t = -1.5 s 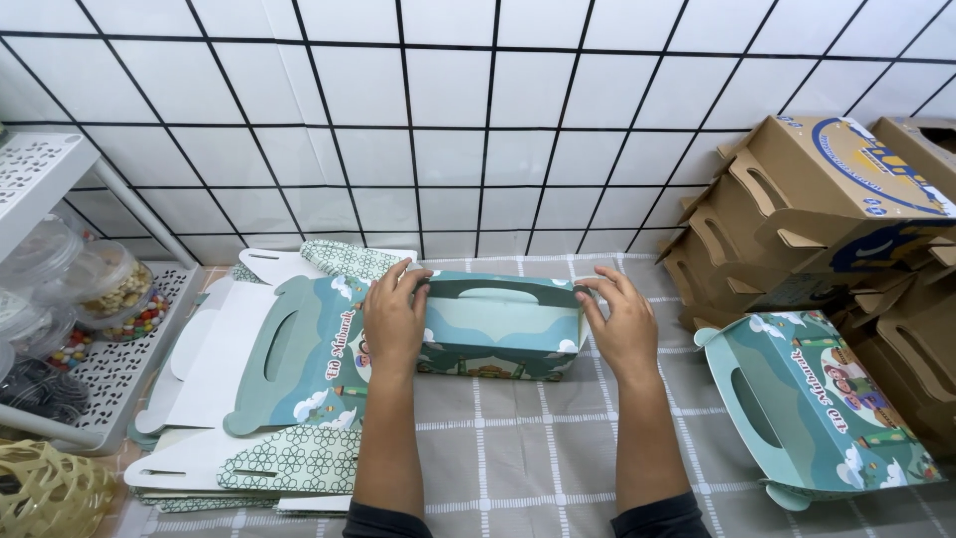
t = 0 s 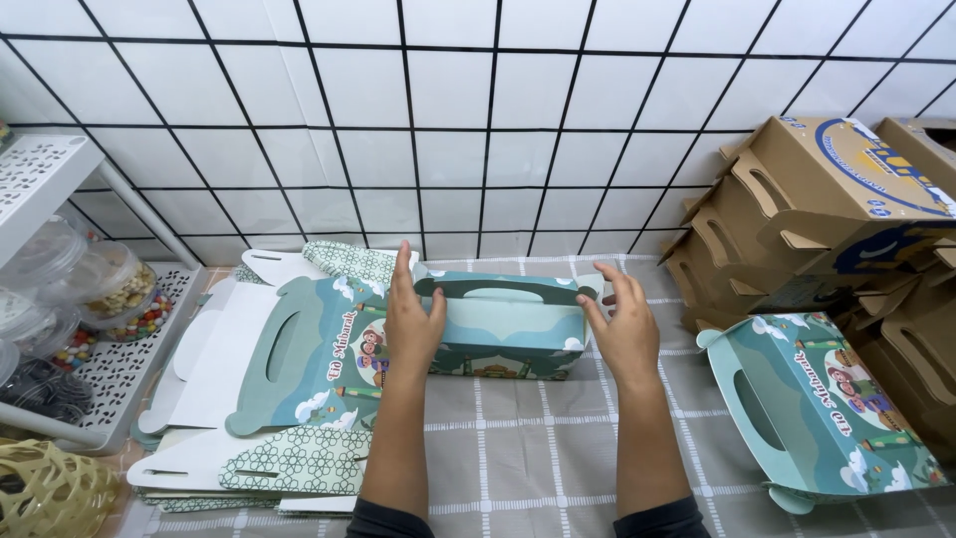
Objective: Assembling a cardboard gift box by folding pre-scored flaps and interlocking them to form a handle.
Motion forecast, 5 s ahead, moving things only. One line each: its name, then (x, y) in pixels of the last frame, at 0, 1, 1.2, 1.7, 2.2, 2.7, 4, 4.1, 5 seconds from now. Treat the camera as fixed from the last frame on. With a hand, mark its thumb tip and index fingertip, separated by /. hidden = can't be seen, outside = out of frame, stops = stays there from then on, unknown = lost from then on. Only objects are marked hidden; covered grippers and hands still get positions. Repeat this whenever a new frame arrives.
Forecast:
teal cardboard gift box: (505, 327) (481, 342) (481, 343) (486, 346) (497, 346) stops
left hand: (436, 294)/(404, 243) (515, 358)/(526, 360) (494, 321)/(488, 319) (509, 319)/(496, 324) (492, 316)/(488, 328) (507, 316)/(494, 332) (518, 336)/(491, 310) (519, 340)/(490, 305) (495, 307)/(484, 279)
right hand: (580, 298)/(596, 267) (522, 329)/(514, 330) (512, 333)/(502, 345) (504, 355)/(503, 349) (530, 322)/(519, 340) (510, 342)/(512, 287) (518, 342)/(504, 309) (520, 339)/(504, 305) (528, 374)/(523, 321)

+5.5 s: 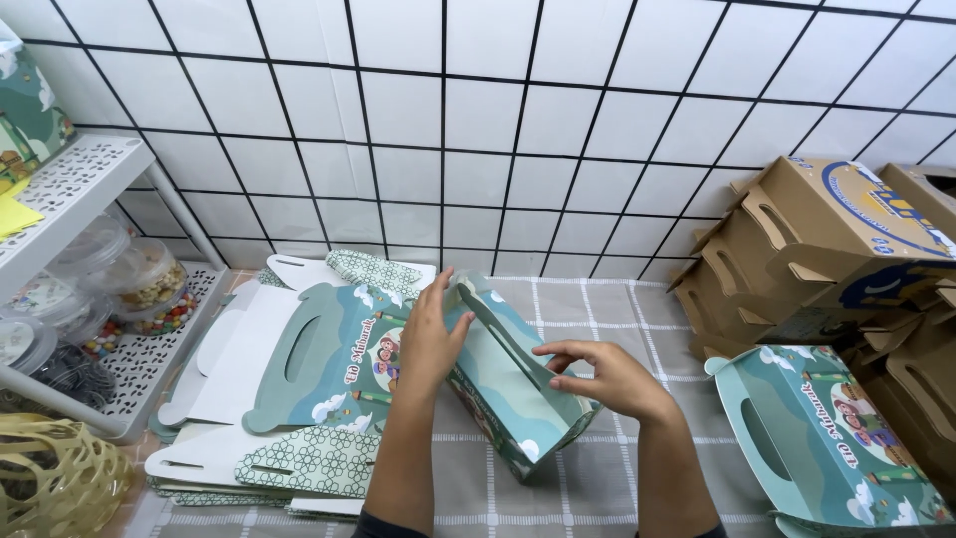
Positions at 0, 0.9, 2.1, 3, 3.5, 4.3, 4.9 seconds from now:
teal cardboard gift box: (512, 375) (579, 362) (566, 365) (563, 363) (560, 360) (542, 353) (538, 344)
left hand: (470, 315)/(449, 269) (508, 361)/(498, 315) (522, 341)/(522, 326) (518, 333)/(519, 313) (508, 323)/(509, 304) (484, 312)/(483, 295) (539, 346)/(542, 325)
right hand: (551, 387)/(536, 352) (502, 340)/(503, 332) (531, 342)/(527, 342) (522, 358)/(519, 320) (523, 337)/(524, 303) (554, 325)/(566, 296) (551, 334)/(541, 311)

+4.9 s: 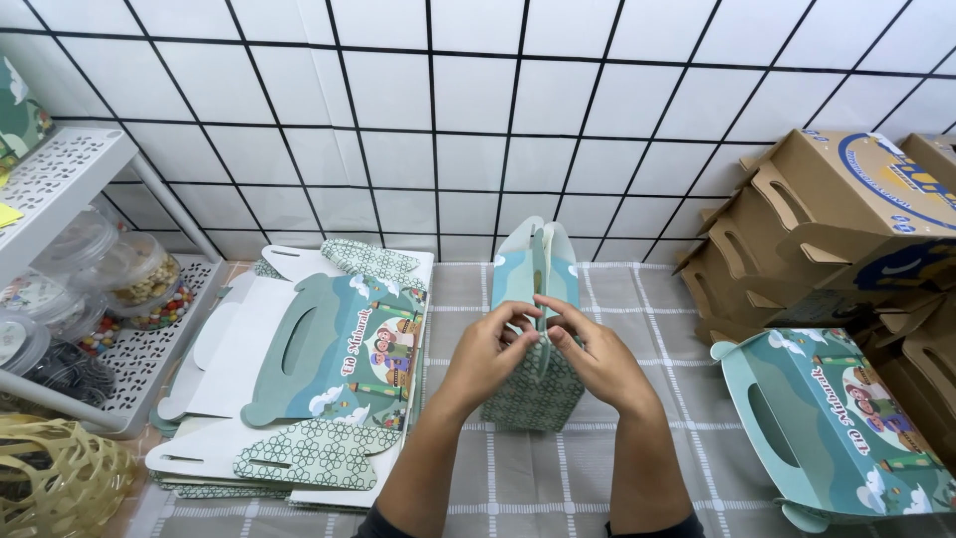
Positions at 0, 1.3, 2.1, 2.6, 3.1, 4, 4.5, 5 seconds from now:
teal cardboard gift box: (536, 332) (544, 371) (576, 364) (561, 367) (543, 320) (513, 288) stops
left hand: (535, 335)/(539, 312) (485, 327)/(478, 290) (500, 348)/(497, 319) (482, 318)/(478, 288) (438, 291)/(426, 260) (547, 377)/(557, 343) (517, 330)/(562, 302) (482, 320)/(530, 286)
right hand: (547, 322)/(538, 298) (589, 323)/(575, 312) (533, 324)/(535, 323) (515, 347)/(559, 373) (525, 331)/(498, 342) (508, 330)/(472, 325) (484, 329)/(492, 265) (473, 291)/(454, 252)

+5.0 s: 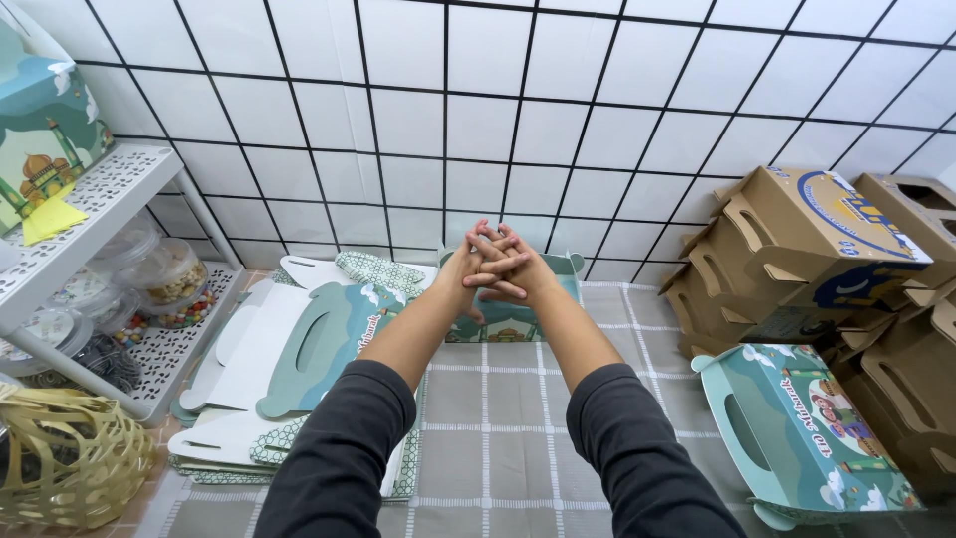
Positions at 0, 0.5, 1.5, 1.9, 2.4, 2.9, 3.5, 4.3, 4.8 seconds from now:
teal cardboard gift box: (511, 297) (511, 297) (556, 326) (557, 324) (560, 325) (562, 325) (552, 329) stops
left hand: (483, 325)/(528, 295) (490, 292)/(517, 253) (486, 316)/(476, 277) (488, 312)/(488, 284) (492, 312)/(492, 284) (490, 311)/(494, 293) (500, 314)/(503, 303) (505, 315)/(504, 300) (491, 304)/(489, 303)
right hand: (475, 300)/(459, 264) (479, 283)/(476, 238) (488, 304)/(492, 303) (492, 304)/(493, 298) (502, 306)/(503, 301) (501, 313)/(502, 310) (513, 320)/(510, 321) (514, 330)/(506, 292) (530, 311)/(524, 301)

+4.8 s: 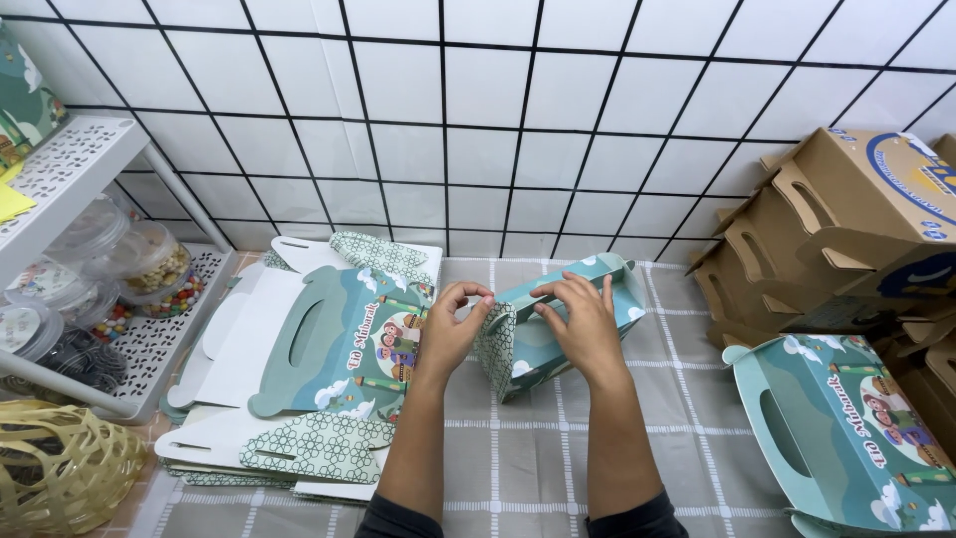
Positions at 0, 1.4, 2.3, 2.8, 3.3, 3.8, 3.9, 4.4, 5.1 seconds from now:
teal cardboard gift box: (560, 326) (531, 331) (532, 331) (532, 335) (532, 334) (523, 333) stops
left hand: (493, 300)/(490, 298) (460, 302)/(461, 290) (463, 303)/(468, 292) (463, 293)/(464, 301) (464, 307)/(463, 296) (449, 294)/(453, 289) stops
right hand: (537, 307)/(531, 295) (546, 299)/(544, 286) (544, 300)/(545, 289) (541, 301)/(543, 291) (540, 302)/(542, 289) (610, 274)/(599, 270) (619, 278)/(604, 275) (605, 309)/(596, 298) (602, 307)/(596, 301)

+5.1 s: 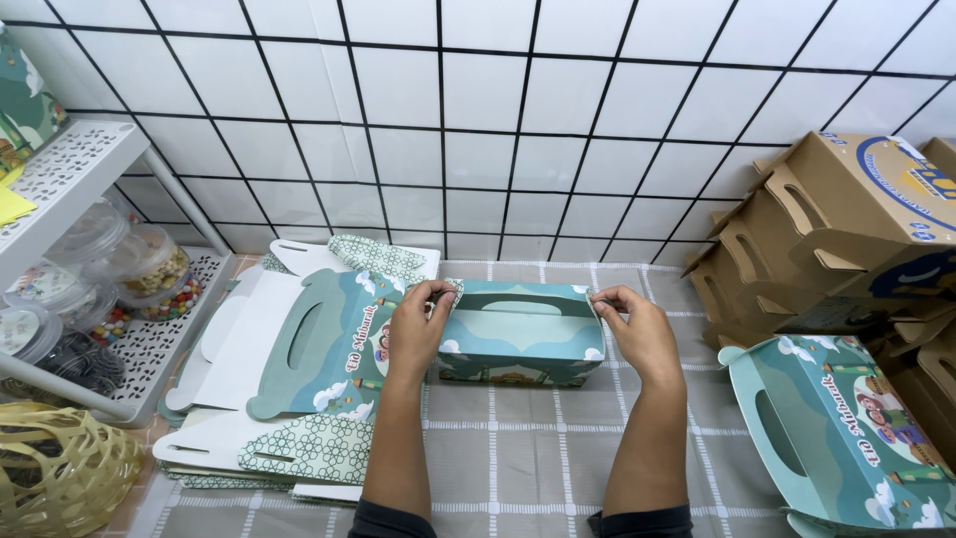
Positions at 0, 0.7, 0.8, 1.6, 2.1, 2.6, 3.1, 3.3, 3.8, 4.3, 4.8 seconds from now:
teal cardboard gift box: (521, 333) (520, 333) (519, 333) (520, 332) (520, 329) (527, 333) (526, 333) (522, 328) (538, 332) (568, 322) (654, 303)
left hand: (453, 294)/(454, 289) (460, 290)/(462, 282) (460, 291)/(463, 280) (456, 302)/(457, 277) (458, 297)/(461, 270) (470, 308)/(473, 290) (457, 310)/(467, 279) (456, 303)/(459, 274) (481, 317)/(474, 286) (506, 325)/(505, 306) (505, 326)/(490, 304)
right hand: (599, 307)/(593, 302) (600, 294)/(590, 278) (587, 308)/(585, 281) (588, 298)/(586, 282) (586, 295)/(584, 280) (595, 294)/(591, 279) (594, 291)/(593, 275) (592, 278)/(589, 268) (541, 297)/(558, 273) (570, 295)/(643, 274) (665, 304)/(695, 279)

